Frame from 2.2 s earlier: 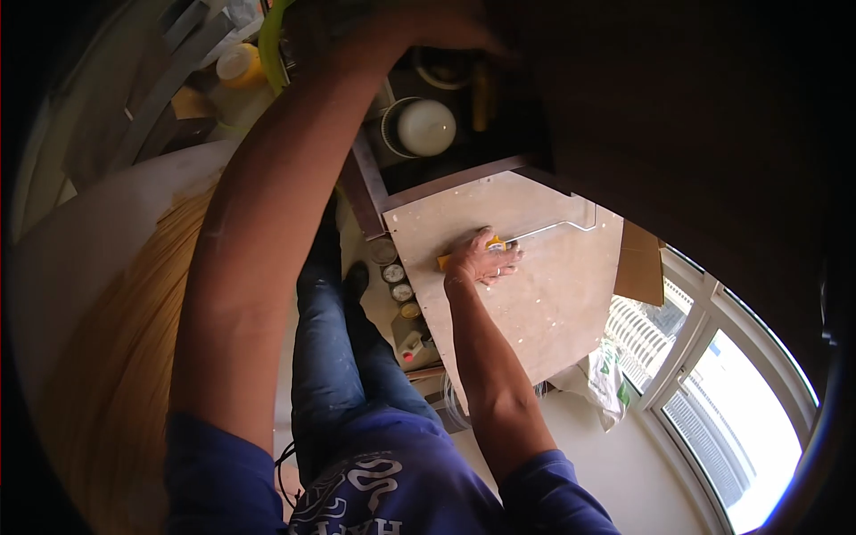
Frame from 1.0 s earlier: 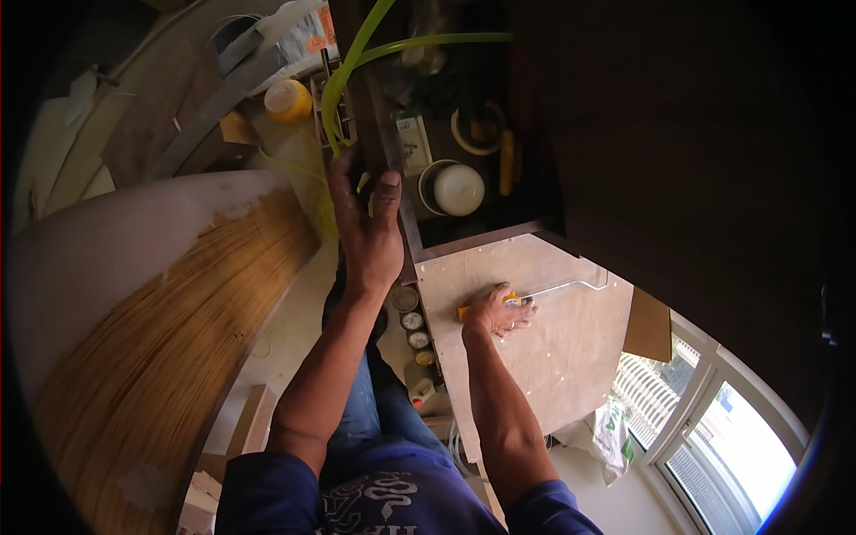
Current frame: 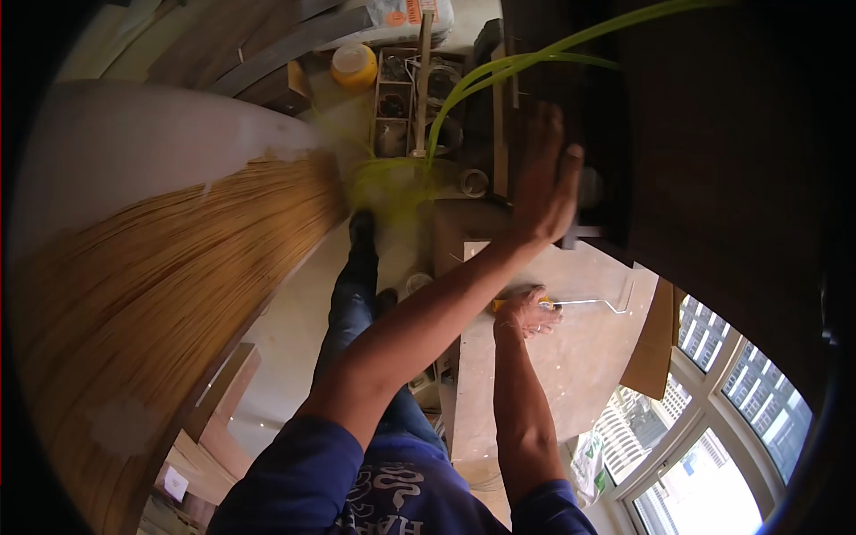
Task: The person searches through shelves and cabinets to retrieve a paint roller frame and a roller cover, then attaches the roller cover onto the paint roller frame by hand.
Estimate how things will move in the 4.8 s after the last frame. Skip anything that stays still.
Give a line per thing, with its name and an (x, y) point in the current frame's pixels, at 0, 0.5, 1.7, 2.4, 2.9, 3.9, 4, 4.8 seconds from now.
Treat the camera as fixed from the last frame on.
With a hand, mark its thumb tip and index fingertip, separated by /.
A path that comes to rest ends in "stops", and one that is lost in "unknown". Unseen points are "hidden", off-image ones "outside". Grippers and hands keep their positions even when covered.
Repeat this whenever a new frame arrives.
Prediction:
dark brown drawer: (578, 134) (559, 79) stops
light plywood drawer: (502, 127) (502, 127) (485, 115) (464, 126) stops
green plastic bag: hidden hidden hidden (492, 139) (492, 139) (492, 139) (492, 139) (471, 144)
left hand: (579, 149)/(552, 110) (491, 167)/(496, 163) (483, 122)/(479, 122) (449, 122)/(437, 117) (465, 148)/(471, 145) (463, 155)/(457, 149) (474, 143)/(471, 133) (470, 176)/(465, 182)

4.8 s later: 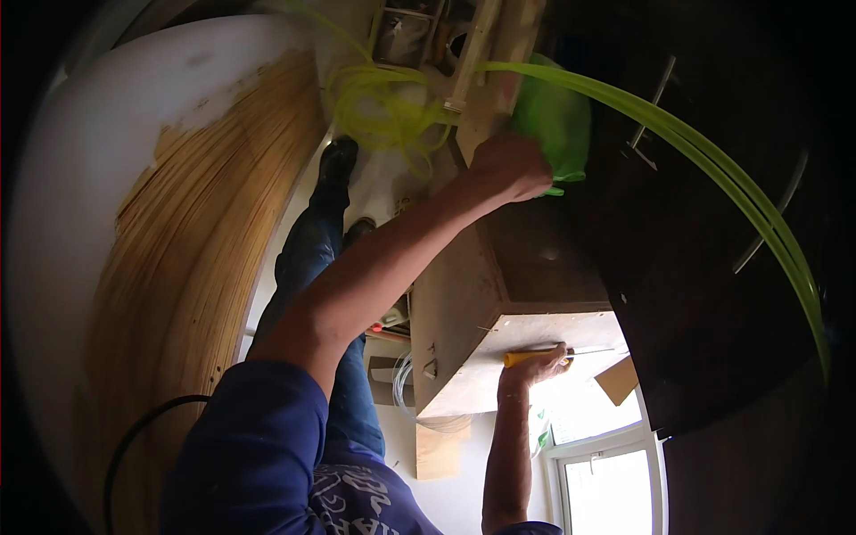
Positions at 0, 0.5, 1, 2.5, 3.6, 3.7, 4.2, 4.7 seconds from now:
light plywood drawer: (506, 87) (506, 87) (506, 87) (513, 26) (569, 56) (576, 62) (578, 140) (578, 140)
green plastic bag: (552, 127) (528, 151) (545, 129) (589, 115) stops
left hand: (533, 179)/(519, 177) (492, 190)/(473, 197) (565, 162)/(558, 156) (512, 133)/(496, 80) (584, 141)/(589, 129) (585, 127)/(589, 118) (411, 223)/(411, 208) (310, 370)/(299, 338)
right hand: (563, 347)/(564, 352) (561, 346)/(563, 350) (562, 346)/(564, 351) (564, 345)/(568, 350) (562, 346)/(563, 349) (563, 344)/(566, 347) (562, 350)/(568, 358) (544, 353)/(557, 348)

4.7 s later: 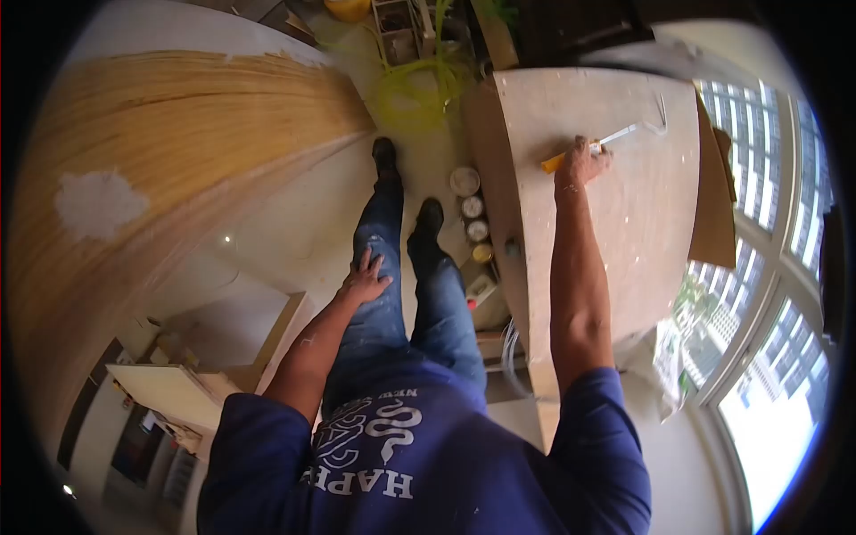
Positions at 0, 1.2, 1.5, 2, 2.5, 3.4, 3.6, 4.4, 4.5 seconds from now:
paint roller frame with yellow handle: (602, 142) (415, 387) (396, 408) (390, 436) (416, 439) (415, 460) (416, 462) (411, 447) (411, 439)
left hand: (391, 286)/(378, 258) (359, 309)/(367, 288) (415, 369)/(428, 347) (427, 442)/(424, 436) (430, 447)/(426, 440) (425, 468)/(422, 462) (425, 469)/(421, 464) (430, 454)/(428, 446) (431, 447)/(425, 438)
right hand: (577, 135)/(599, 150) (390, 416)/(400, 415) (387, 435)/(395, 432) (377, 435)/(378, 433) (331, 416)/(320, 399) (345, 424)/(334, 412) (322, 417)/(313, 402) (369, 431)/(368, 423) (369, 432)/(369, 427)

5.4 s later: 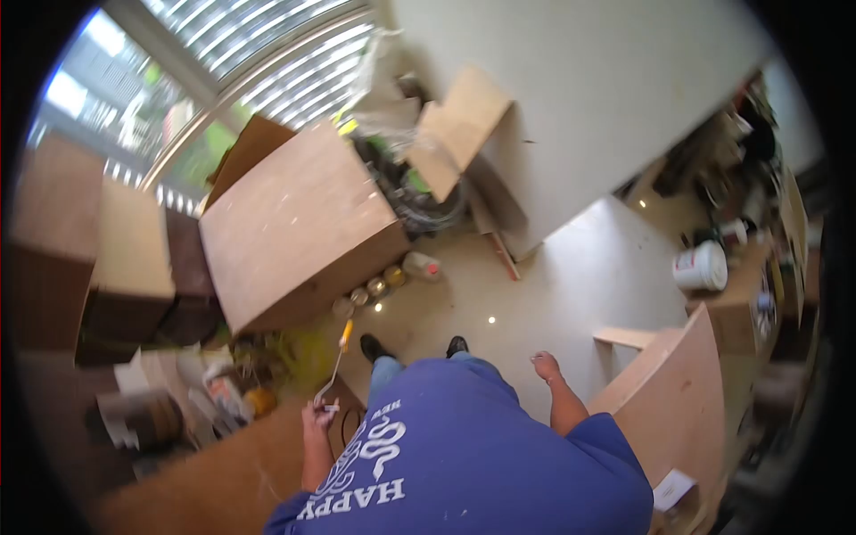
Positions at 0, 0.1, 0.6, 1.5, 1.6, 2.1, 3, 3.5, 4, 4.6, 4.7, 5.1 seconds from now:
paint roller frame with yellow handle: (337, 364) (325, 355) (276, 355) (290, 312) (312, 326) (454, 360) (656, 341) (712, 314) (738, 252) (742, 199) (742, 189) (752, 162)
left hand: (310, 400)/(312, 397) (311, 397)/(309, 393) (273, 408)/(278, 399) (227, 326)/(240, 326) (241, 316)/(252, 320) (404, 296)/(409, 311) (621, 283)/(610, 285) (641, 234)/(633, 234) (637, 195)/(629, 196) (681, 170)/(678, 171) (688, 161)/(686, 164) (756, 148)/(753, 149)
right hand: (524, 358)/(528, 357) (530, 354)/(535, 352) (468, 329)/(474, 324) (380, 328)/(394, 300) (378, 329)/(391, 298) (483, 390)/(493, 389) (629, 356)/(620, 365) (697, 310)/(694, 317) (725, 251)/(723, 257) (742, 210)/(742, 218) (744, 204)/(745, 213) (755, 172)/(755, 177)

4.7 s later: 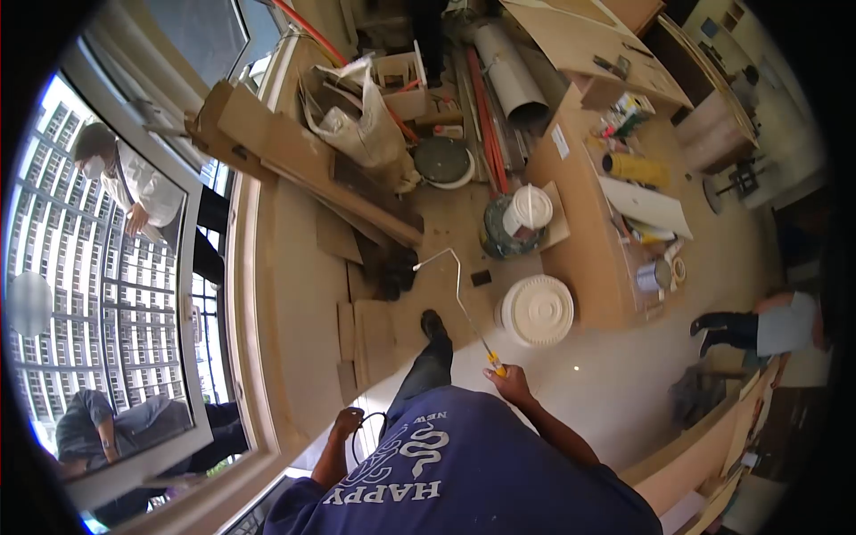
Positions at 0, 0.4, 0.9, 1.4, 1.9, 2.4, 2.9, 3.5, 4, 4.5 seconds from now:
paint roller frame with yellow handle: (463, 308) (427, 199) (342, 91) (279, 85) (275, 81) (276, 80) (273, 85) (270, 88) (266, 94) (273, 87)
left hand: (360, 415)/(364, 414) (394, 202)/(396, 195) (330, 73)/(345, 85) (280, 73)/(280, 86) (278, 74)/(274, 87) (275, 77)/(274, 87) (271, 83)/(267, 94) (268, 85)/(265, 96) (263, 91)/(260, 103) (268, 84)/(267, 94)
right hand: (487, 372)/(500, 381) (448, 251)/(460, 260) (401, 135)/(398, 133) (439, 97)/(441, 100) (402, 77)/(403, 78) (405, 84)/(406, 85) (409, 86)/(410, 88) (413, 76)/(412, 78) (410, 73)/(410, 74) (376, 88)/(372, 87)

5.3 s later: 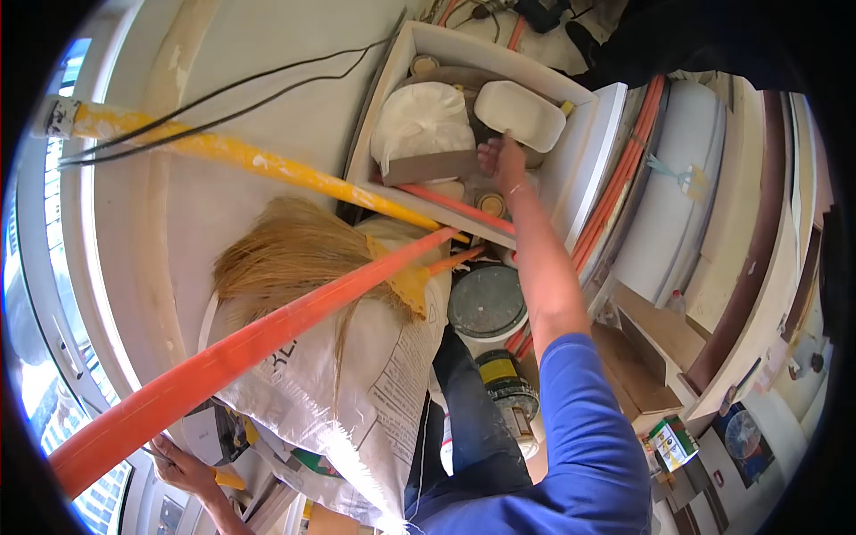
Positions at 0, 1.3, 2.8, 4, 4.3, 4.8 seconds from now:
white plastic bag: (423, 123) (429, 134) (432, 128) (457, 148) (469, 156) (457, 133)
left hand: (154, 438)/(158, 427) (153, 435)/(174, 442) (154, 435)/(170, 434) (155, 435)/(163, 428) (155, 436)/(164, 431) (157, 438)/(173, 440)
right hand: (502, 131)/(490, 138) (462, 147)/(455, 135) (484, 195)/(481, 190) (493, 159)/(481, 151) (512, 164)/(498, 156) (490, 132)/(479, 116)

